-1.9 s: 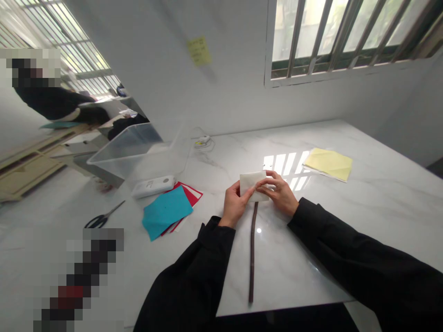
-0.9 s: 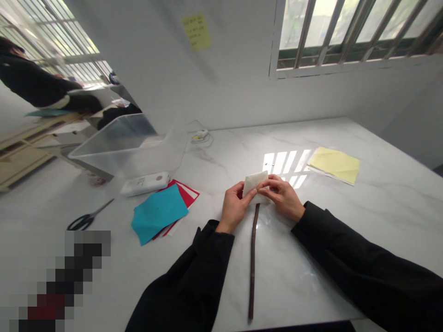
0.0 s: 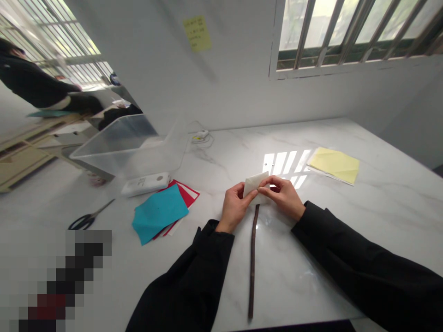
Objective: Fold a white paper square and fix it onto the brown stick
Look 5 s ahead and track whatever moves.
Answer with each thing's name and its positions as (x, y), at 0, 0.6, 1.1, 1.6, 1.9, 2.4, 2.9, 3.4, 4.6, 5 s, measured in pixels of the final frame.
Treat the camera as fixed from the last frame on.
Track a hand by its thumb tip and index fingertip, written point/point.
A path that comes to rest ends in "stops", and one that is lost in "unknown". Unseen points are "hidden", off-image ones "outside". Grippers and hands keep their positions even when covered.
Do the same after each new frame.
white paper square: (256, 187) (259, 187) (259, 189) (259, 188) (260, 192) (262, 193) (278, 189) (276, 197) (284, 190) (283, 190)
brown stick: (253, 262) (253, 262) (253, 262) (253, 262) (253, 262) (253, 262) (253, 262) (261, 182) (247, 219) (247, 219)
left hand: (261, 191)/(258, 185) (261, 191)/(259, 187) (261, 190)/(259, 190) (261, 191)/(258, 185) (262, 195)/(256, 194) (258, 194)/(251, 194) (251, 189)/(252, 183) (261, 188)/(262, 182) (274, 192)/(274, 185) (275, 189)/(275, 186)
right hand: (259, 189)/(261, 188) (260, 190)/(266, 166) (260, 190)/(263, 171) (260, 189)/(262, 177) (261, 190)/(264, 191) (264, 191)/(265, 191) (280, 188)/(280, 188) (276, 194)/(275, 195) (281, 188)/(280, 190) (279, 190)/(279, 191)

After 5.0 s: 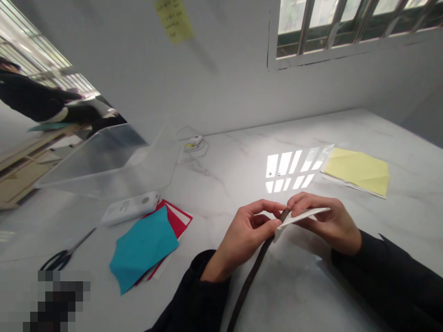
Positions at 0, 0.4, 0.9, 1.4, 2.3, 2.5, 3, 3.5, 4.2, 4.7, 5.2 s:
white paper square: (299, 219) (295, 215) (304, 223) (306, 221) (303, 221) (303, 223) (294, 216) (288, 210) (304, 182) (282, 162) (279, 163)
brown stick: (253, 274) (262, 276) (260, 265) (262, 262) (262, 261) (262, 261) (262, 262) (278, 274) (296, 277) (298, 272) (298, 269)
small metal thumbtack: hidden hidden hidden hidden hidden hidden hidden (289, 210) (303, 181) (281, 162) (280, 162)
left hand: (289, 223)/(287, 212) (296, 230)/(291, 216) (286, 223)/(282, 216) (286, 225)/(283, 219) (286, 226)/(283, 218) (285, 228)/(283, 218) (285, 227)/(283, 217) (289, 224)/(288, 206) (290, 224)/(286, 210) (272, 205)/(266, 192) (272, 205)/(266, 192)
right hand: (293, 219)/(294, 220) (294, 214)/(293, 212) (297, 221)/(297, 222) (299, 219)/(299, 220) (297, 220)/(297, 222) (297, 222)/(297, 222) (294, 217)/(296, 218) (292, 210)/(284, 197) (309, 181)/(302, 173) (298, 182)/(289, 187) (299, 181)/(289, 178)

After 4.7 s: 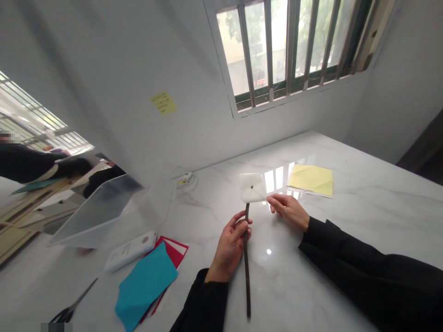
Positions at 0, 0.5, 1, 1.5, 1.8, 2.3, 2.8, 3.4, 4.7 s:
white paper square: (253, 187) (251, 188) (251, 188) (252, 188) (253, 189) (254, 189) (253, 189) (256, 189) (262, 194)
small metal thumbtack: (252, 187) (251, 187) (252, 187) (253, 187) (253, 188) (254, 189) (254, 188) (256, 189) (263, 194)
right hand: (268, 200)/(266, 204) (268, 199)/(265, 197) (270, 196)/(285, 217) (270, 196)/(266, 195) (270, 196)/(274, 181) (271, 193)/(285, 213) (271, 194)/(270, 208) (272, 193)/(287, 211) (284, 203)/(284, 212)

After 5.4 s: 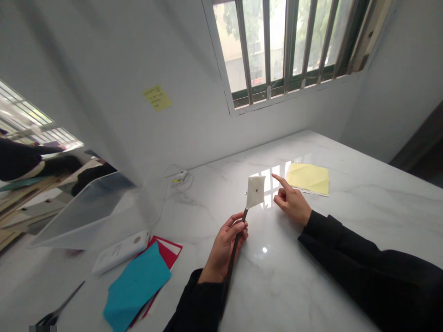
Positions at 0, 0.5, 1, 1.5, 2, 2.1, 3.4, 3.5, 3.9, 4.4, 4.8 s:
white paper square: (256, 190) (254, 190) (224, 184) (217, 192) (213, 212) (214, 211) (248, 228) (247, 226) (253, 215) (249, 223) (250, 226)
brown stick: (233, 255) (231, 253) (254, 247) (255, 236) (263, 252) (264, 253) (270, 298) (269, 296) (288, 265) (285, 253) (282, 251)
small metal thumbtack: (257, 190) (255, 190) (224, 184) (219, 197) (214, 210) (214, 211) (249, 226) (248, 224) (254, 214) (249, 223) (252, 226)
left hand: (246, 225)/(244, 215) (244, 225)/(242, 216) (241, 221)/(238, 214) (241, 220)/(234, 216) (210, 212)/(208, 209) (213, 213)/(210, 210) (247, 222)/(251, 216) (244, 221)/(246, 215) (229, 213)/(229, 207) (248, 223)/(249, 217) (252, 224)/(252, 220)
right hand: (278, 198)/(273, 175) (283, 202)/(283, 209) (272, 212)/(267, 216) (259, 248)/(262, 254) (269, 264)/(273, 268) (270, 264)/(272, 268) (257, 226)/(252, 221) (257, 223)/(253, 218) (260, 210)/(259, 204) (260, 213)/(262, 194) (256, 226)/(253, 221)

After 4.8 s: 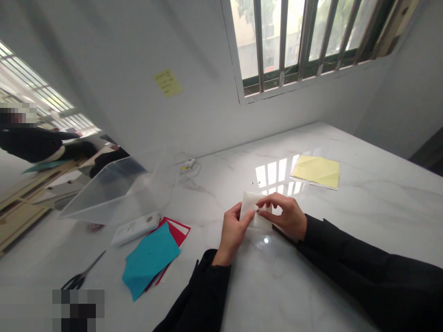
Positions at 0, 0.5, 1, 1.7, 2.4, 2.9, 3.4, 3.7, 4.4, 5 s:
white paper square: (255, 211) (253, 211) (241, 203) (241, 201) (241, 202) (241, 202) (241, 203) (247, 204) (241, 198) (254, 209)
brown stick: (285, 236) (288, 252) stops
small metal thumbtack: (257, 211) (272, 238) (292, 272) hidden hidden hidden hidden hidden hidden hidden
left hand: (257, 210)/(257, 207) (254, 210)/(252, 204) (240, 204)/(237, 199) (240, 204)/(238, 200) (239, 203)/(238, 199) (239, 205)/(238, 201) (236, 203)/(233, 197) (246, 205)/(237, 192) (231, 198)/(236, 202) (246, 203)/(250, 210)
right hand: (261, 212)/(258, 207) (263, 211)/(260, 210) (266, 223)/(264, 223) (297, 274)/(285, 273) (297, 254)/(288, 262) (284, 208)/(279, 213) (260, 196)/(257, 193) (256, 202)/(256, 187) (258, 198)/(257, 184) (260, 202)/(257, 182)

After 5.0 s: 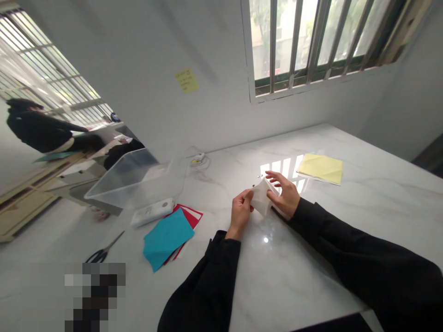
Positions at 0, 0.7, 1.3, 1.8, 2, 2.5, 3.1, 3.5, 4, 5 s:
white paper square: (262, 196) (269, 192) (264, 191) (260, 189) (261, 190) (257, 187) (255, 188) (259, 183) (248, 191) (172, 228)
left hand: (256, 190)/(258, 198) (259, 198)/(255, 191) (254, 197)/(259, 198) (253, 195)/(253, 181) (254, 194)/(249, 179) (248, 191)/(242, 177) (241, 192)/(237, 178) (248, 197)/(241, 178) (239, 190)/(234, 179) (181, 241)/(178, 223)
right hand: (267, 191)/(265, 173) (277, 175)/(284, 176) (268, 181)/(268, 182) (263, 187)/(267, 177) (268, 187)/(268, 177) (270, 186)/(265, 178) (268, 184)/(264, 174) (271, 180)/(268, 172) (267, 188)/(268, 168) (265, 192)/(261, 178)

